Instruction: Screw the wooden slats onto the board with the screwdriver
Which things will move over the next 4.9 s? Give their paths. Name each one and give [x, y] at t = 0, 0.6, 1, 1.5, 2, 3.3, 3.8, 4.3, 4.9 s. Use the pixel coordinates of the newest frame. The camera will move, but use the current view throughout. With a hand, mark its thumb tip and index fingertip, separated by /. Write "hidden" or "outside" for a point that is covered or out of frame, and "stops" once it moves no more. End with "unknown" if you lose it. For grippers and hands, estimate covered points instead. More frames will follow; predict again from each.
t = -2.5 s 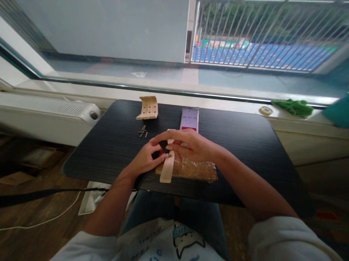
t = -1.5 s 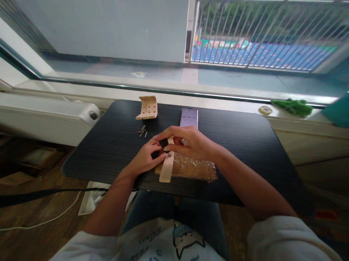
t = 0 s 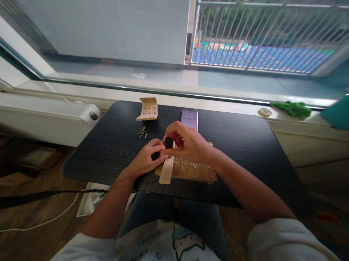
right hand: [161, 152]/[165, 138] [162, 149]/[162, 139] [167, 147]/[159, 140] [169, 146]/[159, 140] [166, 149]/[155, 143] [164, 152]/[168, 140] [165, 150]/[170, 140] [162, 150]/[162, 138] [167, 149]/[153, 143]

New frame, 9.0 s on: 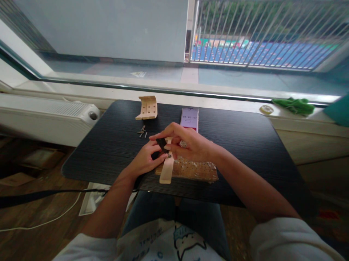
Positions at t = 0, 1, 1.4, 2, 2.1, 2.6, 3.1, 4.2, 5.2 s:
right hand: [166, 147]/[155, 139] [163, 150]/[157, 142] [163, 149]/[161, 139] [162, 150]/[161, 137] [162, 149]/[161, 138] [164, 148]/[157, 141] [167, 146]/[157, 140] [165, 149]/[161, 139] [163, 149]/[164, 140]

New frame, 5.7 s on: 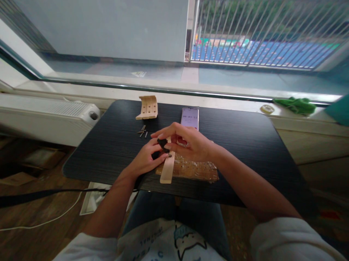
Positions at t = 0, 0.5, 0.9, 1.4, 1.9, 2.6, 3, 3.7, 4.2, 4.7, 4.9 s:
left hand: [167, 153]/[169, 152] [168, 155]/[166, 156] [169, 154]/[164, 158] [168, 154]/[164, 158] [167, 154]/[165, 156] [168, 154]/[167, 154] [167, 154]/[167, 153] [167, 155]/[169, 153] stops
right hand: [166, 145]/[157, 139] [166, 147]/[151, 148] [166, 147]/[150, 147] [165, 149]/[154, 145] [164, 149]/[156, 141] [163, 149]/[162, 139] [161, 149]/[160, 139] [168, 147]/[158, 142] [167, 149]/[157, 143] [166, 148]/[160, 140] [165, 148]/[162, 140]

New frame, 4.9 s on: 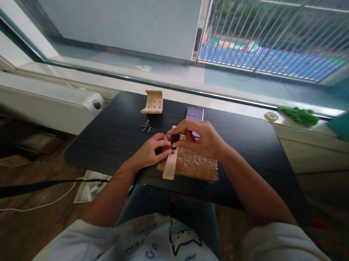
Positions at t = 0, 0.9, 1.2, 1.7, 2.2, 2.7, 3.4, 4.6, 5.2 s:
right hand: [172, 144]/[169, 136] [170, 141]/[172, 132] [170, 144]/[169, 136] [175, 143]/[165, 137] [173, 142]/[162, 134] [171, 142]/[165, 133] [172, 144]/[164, 135] [169, 143]/[171, 135] [168, 149]/[166, 137]

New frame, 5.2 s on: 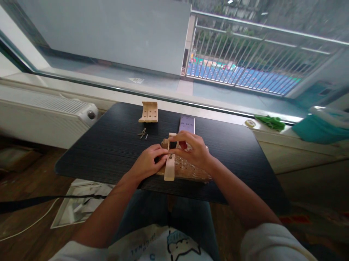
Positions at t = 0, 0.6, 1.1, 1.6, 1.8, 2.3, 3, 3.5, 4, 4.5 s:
black-handled screwdriver: [172, 146] [172, 145] [172, 145] [172, 143] [172, 143] [176, 141] [205, 129] stops
left hand: [166, 155]/[170, 155] [165, 155]/[170, 155] [165, 155]/[169, 155] [165, 155]/[170, 155] [165, 155]/[170, 155] [165, 155]/[171, 153] [165, 153]/[167, 153] [163, 146]/[163, 151] [141, 120]/[139, 114] [140, 119]/[139, 116]
right hand: [169, 151]/[167, 141] [173, 147]/[164, 140] [170, 148]/[165, 139] [169, 148]/[165, 138] [168, 149]/[166, 139] [174, 144]/[173, 134] [211, 126]/[210, 119] stops

